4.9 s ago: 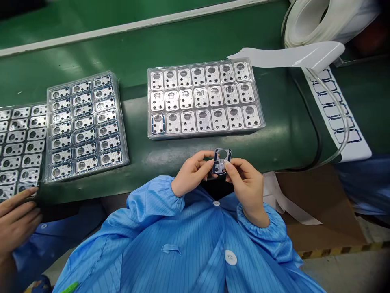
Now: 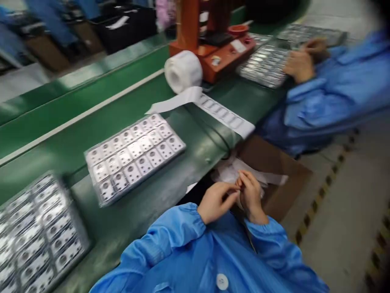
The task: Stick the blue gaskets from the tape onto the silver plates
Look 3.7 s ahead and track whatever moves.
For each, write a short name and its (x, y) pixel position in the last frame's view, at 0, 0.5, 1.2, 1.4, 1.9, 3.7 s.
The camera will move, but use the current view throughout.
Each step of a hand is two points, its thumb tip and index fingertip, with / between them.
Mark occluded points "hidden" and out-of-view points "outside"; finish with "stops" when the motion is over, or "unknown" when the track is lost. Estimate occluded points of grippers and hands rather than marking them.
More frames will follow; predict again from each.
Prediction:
left hand: (238, 195)/(239, 190) (221, 194)/(221, 193) (229, 189)/(224, 175) (241, 191)/(231, 165) (237, 186)/(235, 174) unknown
right hand: (240, 172)/(238, 173) (239, 152)/(240, 151) (244, 168)/(242, 171) (255, 166)/(245, 168) (250, 186)/(249, 174) unknown

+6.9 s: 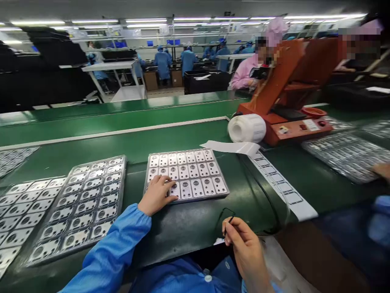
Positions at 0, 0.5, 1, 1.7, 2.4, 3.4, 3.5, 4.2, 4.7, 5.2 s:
silver plate: hidden (177, 188) (199, 221) (201, 220) stops
blue gasket: (225, 222) (215, 227) (213, 218) (204, 222) stops
left hand: (175, 196)/(176, 184) (176, 189)/(174, 183) (199, 215)/(200, 216) (200, 218)/(203, 217) stops
right hand: (226, 223)/(223, 228) (219, 226)/(216, 231) (214, 219)/(215, 221) (208, 224)/(208, 225) (207, 223)/(207, 225) (207, 224)/(205, 226) (207, 223)/(206, 226) (208, 223)/(207, 227) (207, 224)/(206, 227) (213, 232)/(205, 227)

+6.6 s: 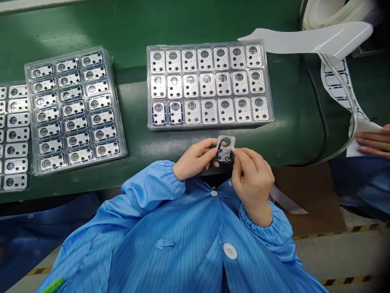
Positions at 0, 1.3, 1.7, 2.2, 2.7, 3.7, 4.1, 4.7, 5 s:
silver plate: (225, 149) (228, 151) (230, 150) (222, 156) (218, 162) (216, 164) (218, 168) (185, 110) (187, 109)
blue gasket: (225, 152) (228, 151) (230, 150) (222, 156) (218, 162) (216, 164) (218, 168) (185, 110) (187, 109)
left hand: (224, 150)/(227, 146) (223, 149)/(228, 148) (230, 157)/(227, 152) (226, 147)/(227, 149) (224, 149)/(224, 155) (221, 147)/(215, 154) (231, 150)/(216, 159) (186, 95)/(185, 97) (194, 115)/(194, 104)
right hand: (239, 161)/(231, 150) (231, 153)/(230, 157) (232, 153)/(232, 157) (227, 157)/(224, 163) (225, 155)/(220, 156) (219, 168)/(211, 162) (222, 174)/(212, 167) (259, 176)/(248, 170) (291, 175)/(272, 172)

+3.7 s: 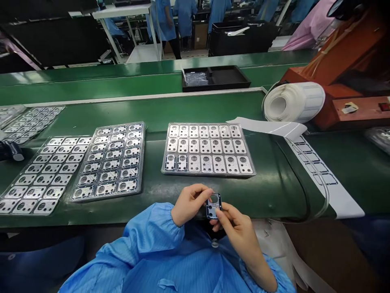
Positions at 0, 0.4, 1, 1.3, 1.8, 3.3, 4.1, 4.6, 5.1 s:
silver plate: (213, 207) (216, 211) (192, 160) (193, 160) (196, 161) stops
blue gasket: (213, 207) (216, 211) (192, 160) (193, 160) (196, 161) stops
blue gasket: hidden hidden hidden hidden hidden (323, 250) (330, 257) (309, 245) (287, 232)
white tape strip of gaskets: (318, 171) (318, 171) (318, 171) (318, 171) (308, 163) (330, 182) (327, 177) (318, 168) (317, 169)
left hand: (215, 192)/(213, 198) (223, 194)/(214, 202) (193, 151)/(192, 151) (197, 165)/(198, 157) (259, 238)/(269, 239) (319, 253)/(314, 241) (324, 258)/(318, 249) (316, 286)/(308, 236) (241, 199)/(241, 192)
right hand: (216, 211)/(210, 205) (219, 218)/(212, 211) (256, 226)/(247, 219) (288, 230)/(274, 226) (307, 203)/(307, 202) (342, 265)/(334, 259) (360, 275)/(353, 275) outside (323, 253)/(334, 247)

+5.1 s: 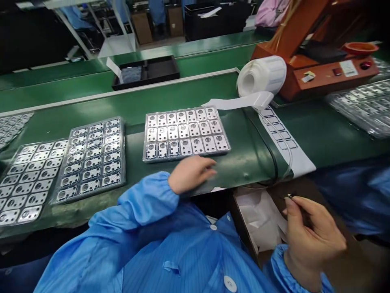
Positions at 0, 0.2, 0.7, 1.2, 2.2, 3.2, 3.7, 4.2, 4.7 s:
silver plate: (186, 146) (186, 146) (187, 147) (199, 176) (204, 177) stops
blue gasket: (254, 192) (245, 189) (230, 179) (214, 175) (208, 178) (206, 179) stops
left hand: (215, 173)/(217, 167) (188, 152)/(185, 139) (188, 150)/(188, 142) (203, 176)/(200, 172) (201, 176)/(203, 169) stops
right hand: (281, 203)/(287, 195) (254, 194)/(254, 190) (236, 186)/(235, 184) (216, 181)/(218, 181) (210, 186)/(211, 185) (209, 186)/(209, 185) stops

